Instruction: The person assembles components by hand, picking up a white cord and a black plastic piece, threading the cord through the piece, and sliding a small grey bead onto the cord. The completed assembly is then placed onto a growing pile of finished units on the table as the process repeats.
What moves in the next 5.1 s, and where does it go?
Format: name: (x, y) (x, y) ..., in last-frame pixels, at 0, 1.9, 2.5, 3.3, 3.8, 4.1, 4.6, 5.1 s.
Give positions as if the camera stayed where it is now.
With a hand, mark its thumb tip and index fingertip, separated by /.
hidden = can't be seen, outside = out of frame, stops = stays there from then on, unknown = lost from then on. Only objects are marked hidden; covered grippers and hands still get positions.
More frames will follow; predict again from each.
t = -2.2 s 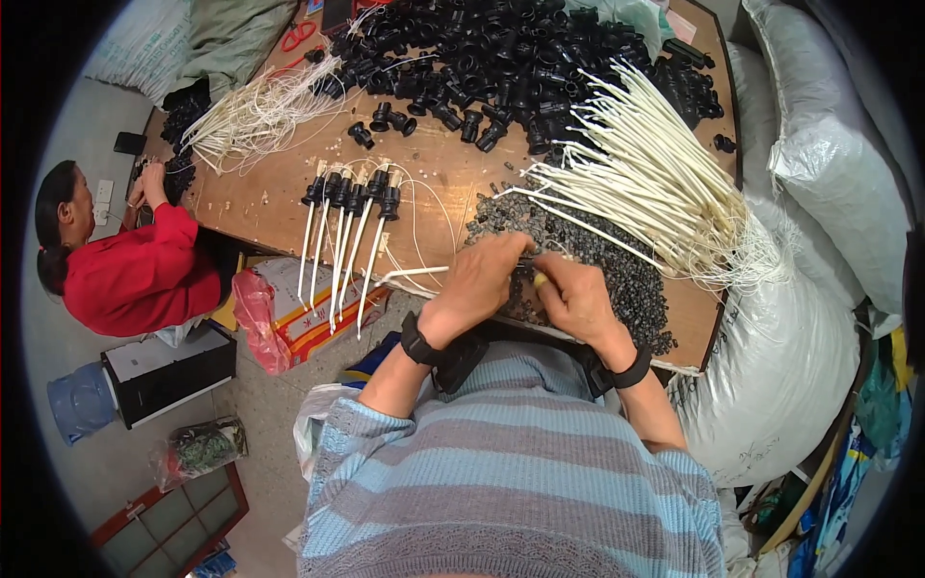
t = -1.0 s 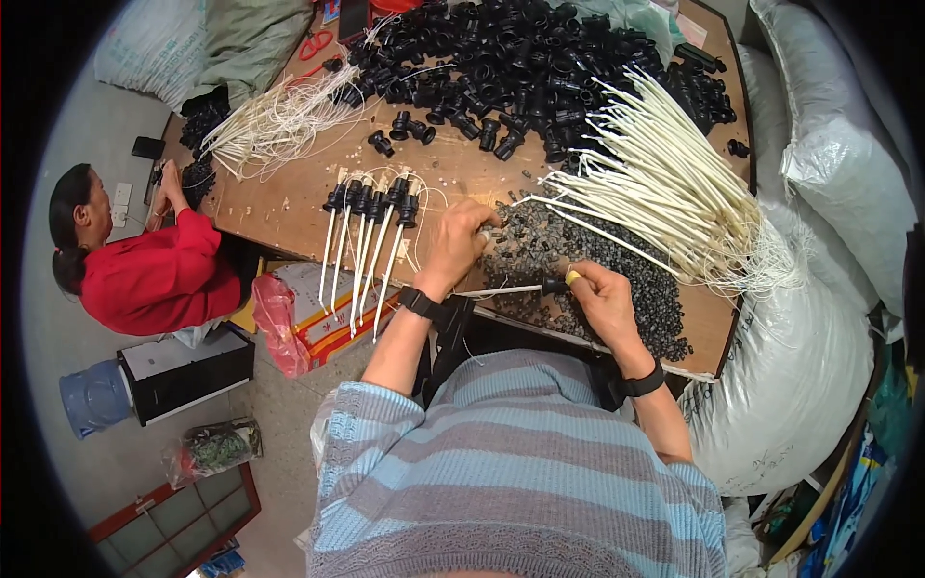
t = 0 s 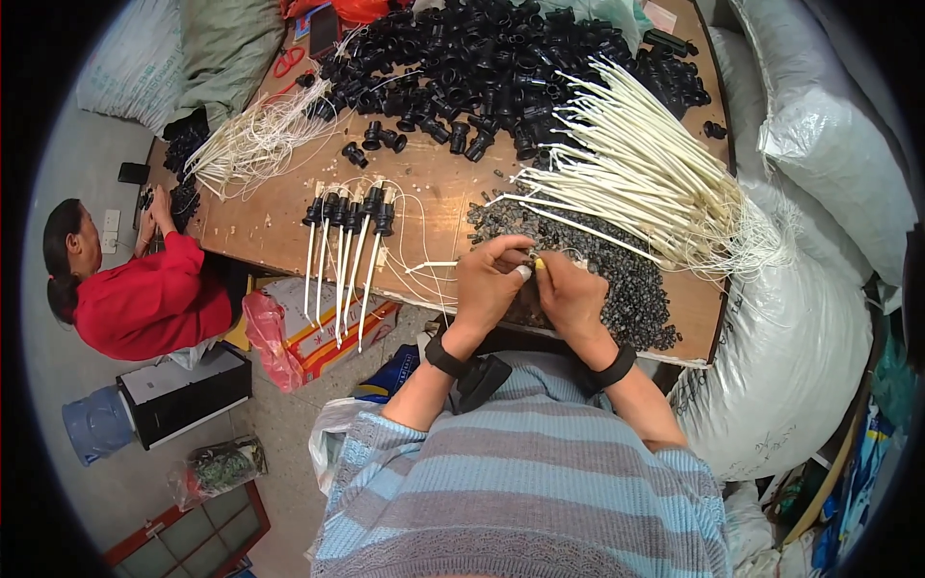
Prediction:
white cord with stiff stem: (451, 263) (442, 283) (443, 285) (433, 278) (290, 188) (297, 254) stops
black plastic piece: (529, 262) (531, 279) (532, 268) (361, 222) (293, 207) (301, 209) stops
white cord with stiff stem: hidden hidden hidden hidden hidden hidden (569, 214) (543, 248)
black plastic piece: hidden hidden hidden hidden hidden hidden (466, 170) (523, 240)
left hand: (526, 267)/(532, 249) (519, 268)/(530, 260) (521, 282)/(541, 253) (514, 288)/(525, 275) (306, 219)/(289, 199) (394, 184)/(401, 156) (451, 177)/(461, 158) (501, 231)/(522, 220)
right hand: (541, 261)/(543, 261) (539, 286)/(540, 276) (564, 274)/(556, 260) (531, 296)/(537, 282) (494, 303)/(493, 285) (560, 255)/(562, 241) (614, 240)/(617, 231) (554, 261)/(546, 235)

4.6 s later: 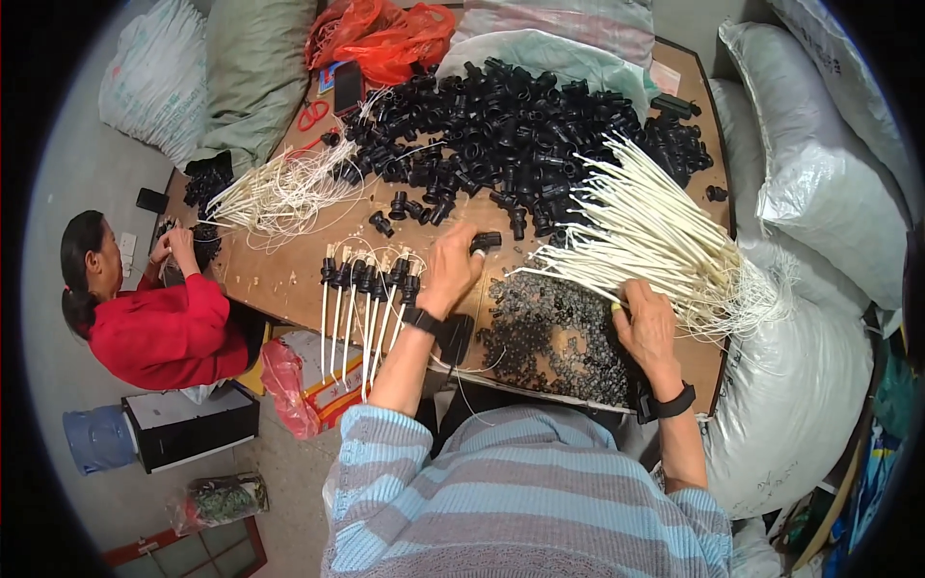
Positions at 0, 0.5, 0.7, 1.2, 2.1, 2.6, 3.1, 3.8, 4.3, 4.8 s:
white cord with stiff stem: (581, 285) (558, 318) (578, 313) (507, 268) (506, 292) (542, 304) (464, 347) (458, 369) (502, 358) (466, 355)
black plastic piece: (486, 241) (539, 310) (534, 308) (493, 293) (493, 303) (525, 315) (541, 328) (538, 354) (543, 347) (540, 346)
left hand: (472, 248)/(481, 230) (518, 301)/(538, 292) (526, 314)/(539, 304) (501, 300)/(505, 292) (514, 312)/(515, 299) (520, 331)/(531, 306) (519, 339)/(541, 315) (525, 343)/(535, 338) (483, 311)/(490, 291) (526, 341)/(537, 328)
right hand: (622, 307)/(625, 299) (567, 329)/(560, 306) (601, 313)/(604, 283) (580, 333)/(591, 331) (619, 325)/(610, 312) (562, 334)/(562, 323) (560, 331)/(557, 322) (551, 351)/(542, 341) (560, 333)/(552, 330) (555, 336)/(551, 330)

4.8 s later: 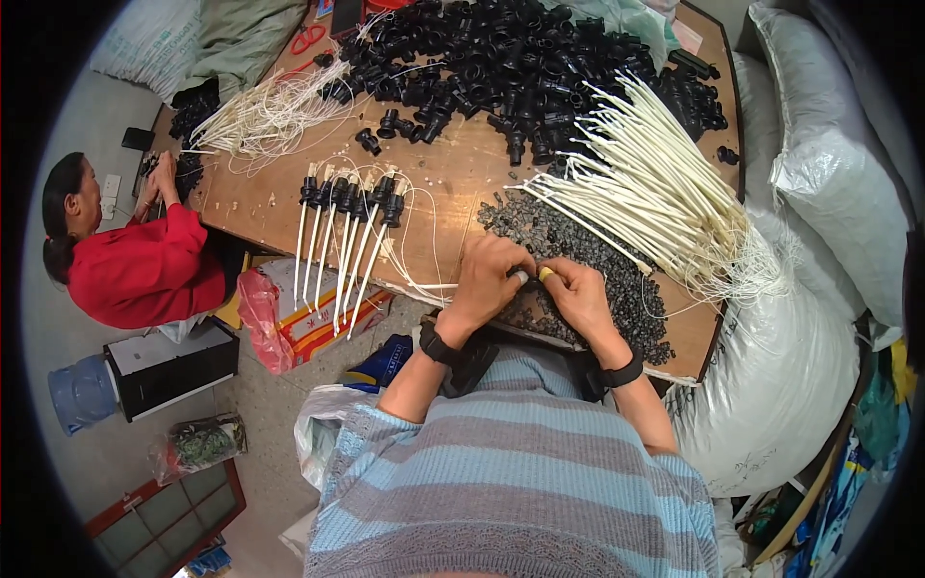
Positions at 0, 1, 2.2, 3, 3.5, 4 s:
white cord with stiff stem: (449, 286) (434, 296) (460, 245) (457, 275) (442, 275) (388, 288)
black plastic piece: (529, 283) (522, 283) (539, 253) (542, 268) (550, 266) (500, 247)
left hand: (514, 276)/(528, 263) (518, 281)/(527, 271) (527, 257)/(538, 245) (526, 266)/(539, 247) (529, 281)/(542, 261) (485, 250)/(490, 238)
right hand: (546, 275)/(543, 269) (535, 284)/(527, 274) (550, 259)/(550, 251) (564, 267)/(554, 254) (551, 278)/(551, 260) (540, 264)/(543, 253)

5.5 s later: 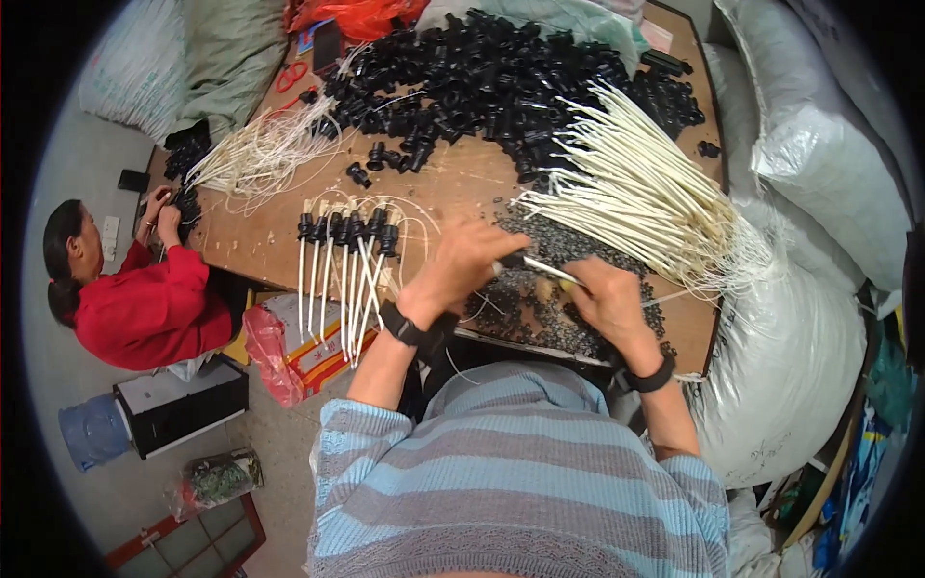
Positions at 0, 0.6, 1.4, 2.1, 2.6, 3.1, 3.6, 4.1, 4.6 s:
white cord with stiff stem: (551, 270) (522, 236) (538, 274) (436, 313) (493, 316) (489, 313) (488, 315) (439, 297) (453, 299)
black plastic piece: (512, 260) (505, 261) (516, 283) (522, 294) (526, 298) (534, 299) (530, 301) (533, 279) (531, 280)
black plastic piece: hidden (464, 234) (464, 234) (464, 234) (474, 236) (456, 238) (472, 216) (482, 203) (482, 203)
left hand: (494, 258)/(525, 240) (514, 269)/(515, 257) (505, 297)/(524, 273) (506, 297)/(517, 288) (477, 249)/(493, 231) (444, 232)/(455, 211) (451, 228)/(455, 207) (513, 264)/(520, 250) (529, 269)/(527, 242)
right hand: (568, 284)/(564, 270) (526, 293)/(527, 273) (543, 293)/(539, 284) (536, 300)/(528, 285) (539, 291)/(532, 283) (546, 284)/(543, 284) (544, 287)/(541, 286) (549, 275)/(546, 274) (542, 273)/(537, 269)

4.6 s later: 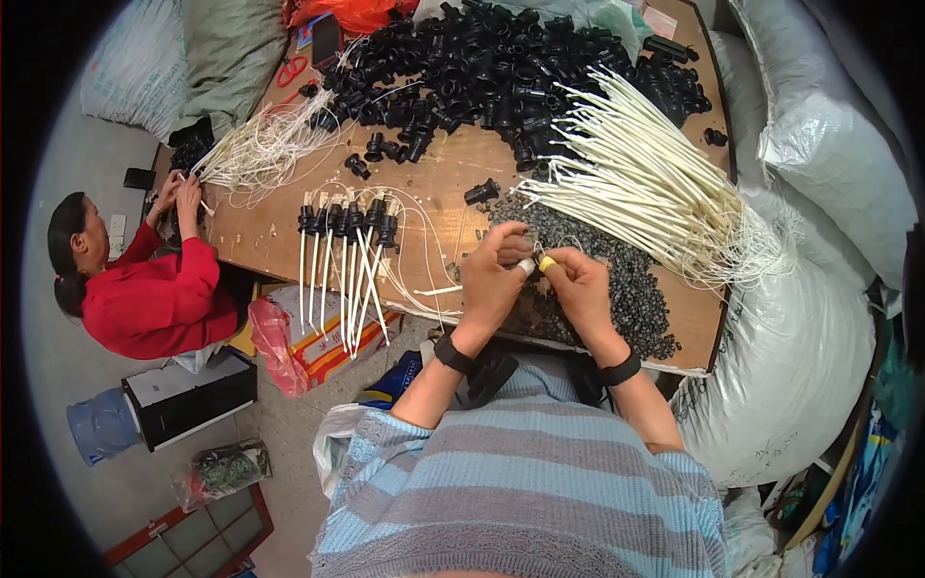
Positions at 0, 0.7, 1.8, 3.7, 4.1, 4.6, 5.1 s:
white cord with stiff stem: (452, 289) (434, 313) (399, 303) hidden hidden hidden hidden
black plastic piece: (532, 270) (542, 279) (494, 260) hidden hidden hidden hidden
black plastic piece: (481, 192) (481, 192) (481, 192) (454, 222) (503, 247) (503, 261) (513, 271)
white cord with stiff stem: hidden hidden hidden (530, 249) (420, 292) (524, 241) (433, 297)
left hand: (530, 259)/(528, 231) (533, 289)/(552, 260) (477, 267)/(481, 252) (455, 231)/(467, 212) (509, 263)/(519, 240) (503, 273)/(508, 249) (495, 283)/(513, 257)
right hand: (543, 263)/(538, 259) (571, 261)/(565, 255) (540, 271)/(535, 237) (584, 279)/(580, 274) (585, 266)/(591, 263) (536, 288)/(533, 271) (539, 274)/(539, 265)

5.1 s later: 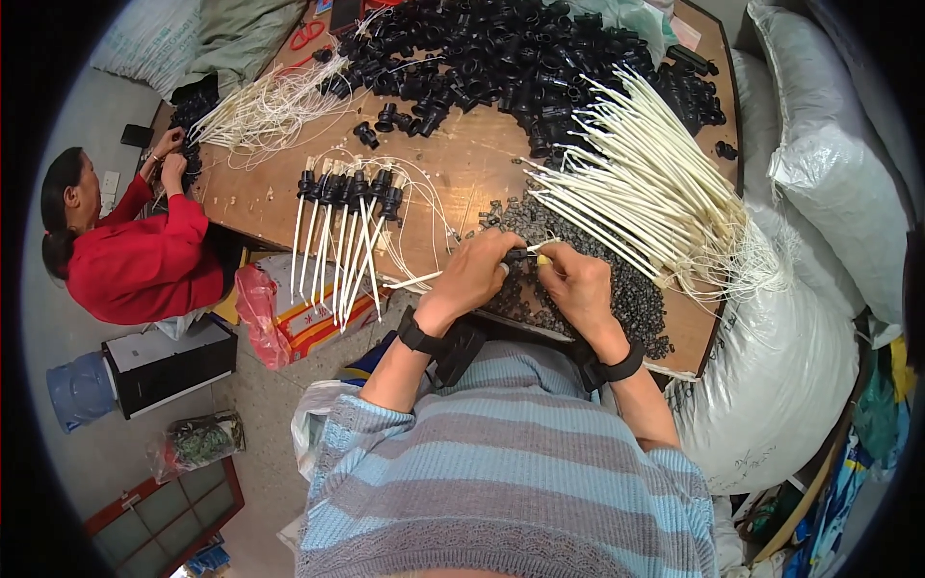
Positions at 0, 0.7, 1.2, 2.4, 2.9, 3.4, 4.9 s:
black plastic piece: (516, 257) (518, 257) (521, 269) (515, 270) (521, 270) (518, 273) (536, 253)
white cord with stiff stem: (431, 276) (424, 280) (425, 287) (425, 285) (428, 284) (431, 288) (459, 237)
left hand: (495, 268)/(516, 243) (498, 276)/(522, 243) (506, 283)/(532, 252) (501, 280)/(517, 253) (502, 278)/(520, 252) (509, 282)/(527, 255) (525, 257)/(534, 241)
right hand: (542, 263)/(543, 253) (544, 278)/(537, 253) (544, 274)/(540, 262) (542, 276)/(543, 276) (548, 277)/(546, 255) (540, 281)/(534, 259) (547, 257)/(548, 249)

